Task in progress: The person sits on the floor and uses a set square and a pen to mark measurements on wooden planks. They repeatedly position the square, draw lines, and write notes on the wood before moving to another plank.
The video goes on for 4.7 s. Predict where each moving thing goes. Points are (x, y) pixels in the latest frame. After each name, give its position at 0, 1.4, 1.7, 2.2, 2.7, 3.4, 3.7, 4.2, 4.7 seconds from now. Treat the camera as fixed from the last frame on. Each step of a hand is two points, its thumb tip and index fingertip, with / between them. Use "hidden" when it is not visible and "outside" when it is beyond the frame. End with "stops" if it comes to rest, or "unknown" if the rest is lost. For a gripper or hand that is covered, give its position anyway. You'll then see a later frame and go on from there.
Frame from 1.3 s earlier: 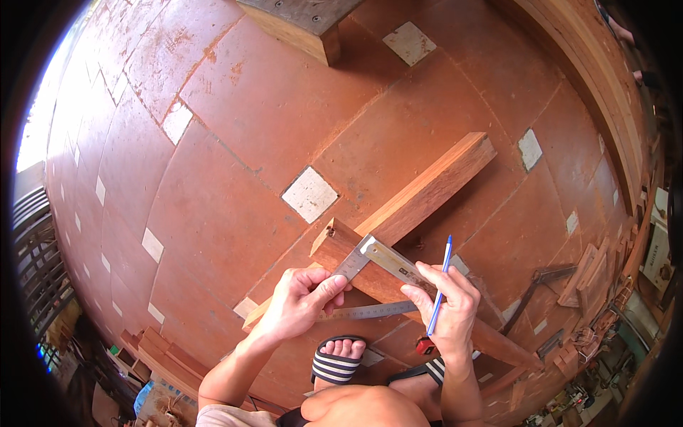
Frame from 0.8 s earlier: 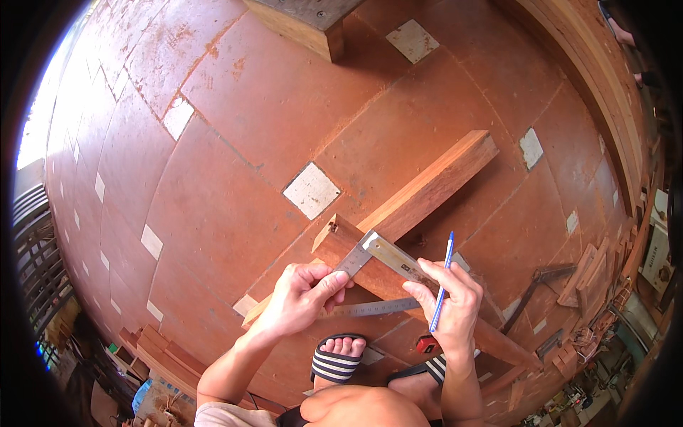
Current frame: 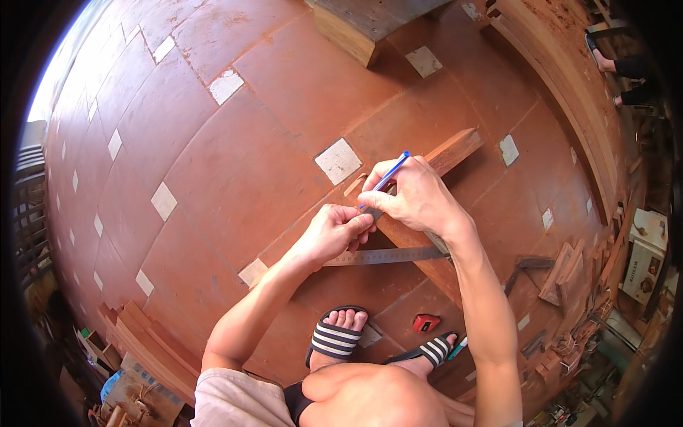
metal triangular set square: (384, 237) (614, 311) (600, 355) (566, 391) (534, 394) (489, 381) stops
blue ballpoint pen: (386, 178) (596, 339) (583, 378) (546, 412) (513, 415) (473, 399) (483, 411) (492, 402) (492, 400)
long reddish wooden plank marked TD: (435, 267) (435, 267) (435, 267) (478, 292) (468, 310) (489, 379) stops
left hand: (373, 215)/(371, 234) (611, 327)/(610, 318) (600, 361)/(593, 352) (490, 336)/(505, 320) (480, 341)/(502, 337) (495, 376)/(503, 367) (495, 377)/(498, 371) stops
right hand: (365, 196)/(373, 190) (597, 340)/(599, 337) (586, 374)/(585, 376) (551, 404)/(547, 407) (522, 406)/(520, 403) (480, 393)/(472, 395) (489, 405)/(486, 399) (494, 395)/(496, 393) (494, 394)/(496, 392)

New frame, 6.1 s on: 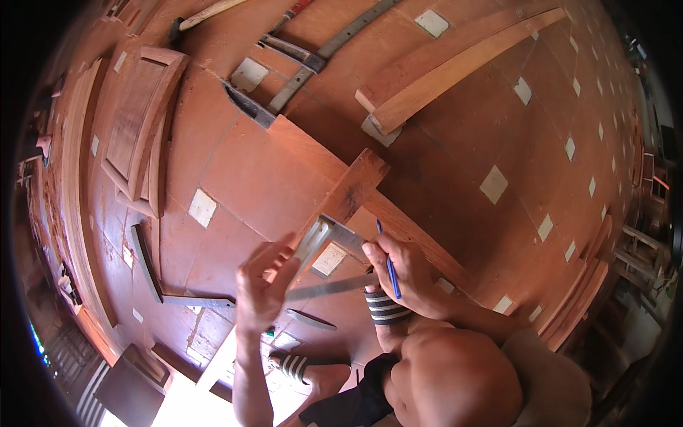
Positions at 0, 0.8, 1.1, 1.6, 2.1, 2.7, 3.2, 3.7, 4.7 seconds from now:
metal triangular set square: (329, 262) (338, 302) (341, 294) (357, 272) (354, 268) (349, 270) (345, 281) (336, 307) (417, 332)
blue ballpoint pen: (388, 260) (392, 282) (396, 276) (408, 253) (402, 250) (390, 247) (380, 259) (364, 288) (469, 345)
long reddish wooden plank marked TD: (290, 267) (257, 270) (255, 285) (239, 324) (234, 324) (239, 328) (242, 334) (261, 302) (238, 296)
left hand: (295, 259)/(284, 233) (269, 274)/(248, 258) (271, 271)/(253, 251) (273, 257)/(259, 246) (271, 254)/(252, 237) (281, 247)/(263, 232) (279, 282)/(254, 264) (250, 354)/(229, 344) (231, 343)/(231, 328)
right hand: (366, 245)/(371, 253) (366, 272)/(377, 282) (372, 264)/(380, 277) (377, 245)/(393, 251) (371, 244)/(389, 248) (358, 244)/(379, 246) (350, 260)/(371, 255) (341, 291)/(359, 286) (447, 344)/(455, 335)

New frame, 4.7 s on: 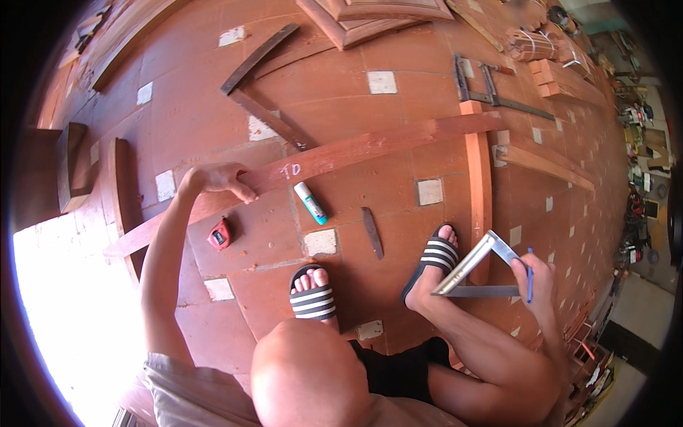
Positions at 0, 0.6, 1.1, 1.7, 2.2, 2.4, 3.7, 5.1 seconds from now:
metal triangular set square: (486, 270) (467, 277) (375, 235) (355, 201) (367, 196) (367, 196) (376, 192) (383, 193)
blue ballpoint pen: (530, 276) (515, 280) (429, 254) (395, 233) (429, 208) (421, 204) (435, 209) (436, 215)
long reddish wooden plank marked TD: (299, 168) (310, 164) (338, 189) (383, 184) stops
left hand: (255, 199)/(254, 190) (299, 183)/(289, 156) (288, 199)/(280, 203) (341, 189)/(345, 169) (351, 188)/(357, 167) (349, 188)/(356, 168) (360, 184)/(365, 166) (365, 179)/(370, 162)
right hand: (515, 276)/(518, 273) (499, 265)/(503, 269) (413, 233)/(411, 245) (383, 210)/(378, 213) (413, 196)/(414, 186) (405, 192)/(407, 184) (416, 196)/(420, 193) (420, 202)/(422, 203)

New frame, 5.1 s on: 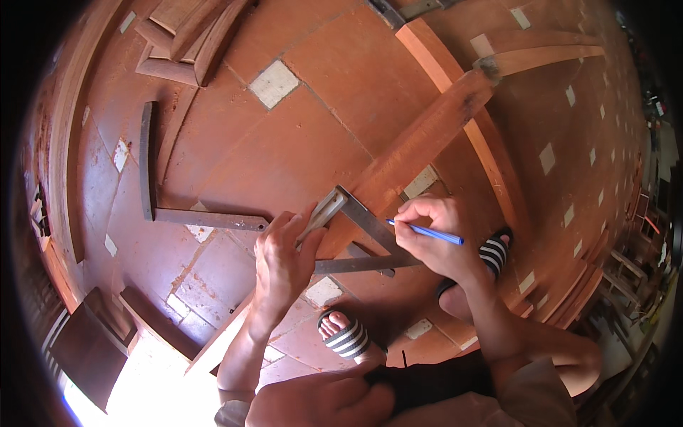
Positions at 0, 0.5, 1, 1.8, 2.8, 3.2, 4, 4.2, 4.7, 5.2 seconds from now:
metal triangular set square: (348, 235) (156, 316) (235, 322) (233, 314) (265, 322) (267, 331) (236, 352) stops
blue ballpoint pen: (427, 232) (289, 286) (222, 298) (202, 300) (251, 300) (256, 309) (218, 335) stops
long reddish wooden plank marked TD: (347, 219) (347, 219) (347, 219) (347, 219) (239, 334) (229, 350) (217, 354) stops
left hand: (318, 231)/(314, 206) (164, 293)/(179, 262) (242, 340)/(241, 310) (251, 364)/(255, 351) (221, 360)/(215, 336) (223, 367)/(216, 341) (237, 357)/(252, 356) stops
right hand: (398, 225)/(401, 224) (237, 301)/(243, 267) (221, 316)/(212, 295) (212, 311)/(201, 298) (255, 310)/(239, 296) (262, 315)/(242, 304) (224, 343)/(211, 330) stops

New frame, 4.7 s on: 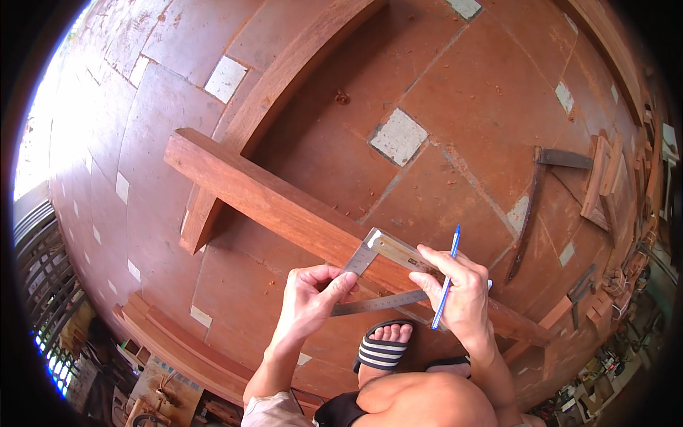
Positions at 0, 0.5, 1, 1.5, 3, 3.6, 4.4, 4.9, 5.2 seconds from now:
metal triangular set square: (379, 278) (379, 276) (390, 274) (383, 278) (375, 273) (364, 266) (368, 267) (376, 267) (369, 270)
blue ballpoint pen: (447, 278) (448, 279) (387, 197) (356, 226) (435, 269) (426, 268) (428, 260) (343, 195) (330, 216)
left hand: (354, 274)/(355, 285) (355, 274)/(356, 283) (360, 267)/(359, 278) (361, 264)/(362, 275) (351, 270)/(353, 282) (339, 266)/(341, 280) (339, 263)/(339, 280) (344, 260)/(343, 277) (345, 256)/(347, 267)
right hand: (413, 276)/(424, 246) (412, 277)/(424, 248) (355, 237)/(371, 221) (335, 259)/(348, 244) (405, 268)/(412, 239) (394, 265)/(402, 232) (397, 246)/(401, 210) (315, 209)/(332, 197) (312, 252)/(321, 241)

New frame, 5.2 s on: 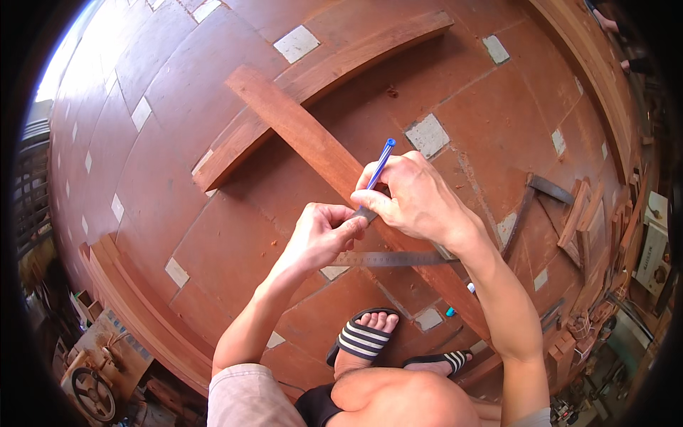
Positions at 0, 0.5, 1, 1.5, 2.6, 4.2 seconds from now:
metal triangular set square: (384, 239) (374, 236) (430, 296) (562, 383) (498, 298) (484, 314)
blue ballpoint pen: (379, 169) (369, 166) (488, 317) (560, 423) (475, 325) (484, 379)
long reddish wooden plank marked TD: (355, 187) (355, 187) (355, 187) (455, 276) (512, 345) (512, 345)
left hand: (366, 221)/(362, 234) (365, 216)/(361, 230) (410, 290)/(398, 296) (452, 287)/(460, 266) (471, 332)/(503, 324) (454, 328)/(487, 324)
right hand: (356, 195)/(361, 191) (354, 192)/(360, 185) (479, 302)/(478, 288) (565, 405)/(563, 401) (483, 314)/(480, 312) (493, 363)/(486, 369)

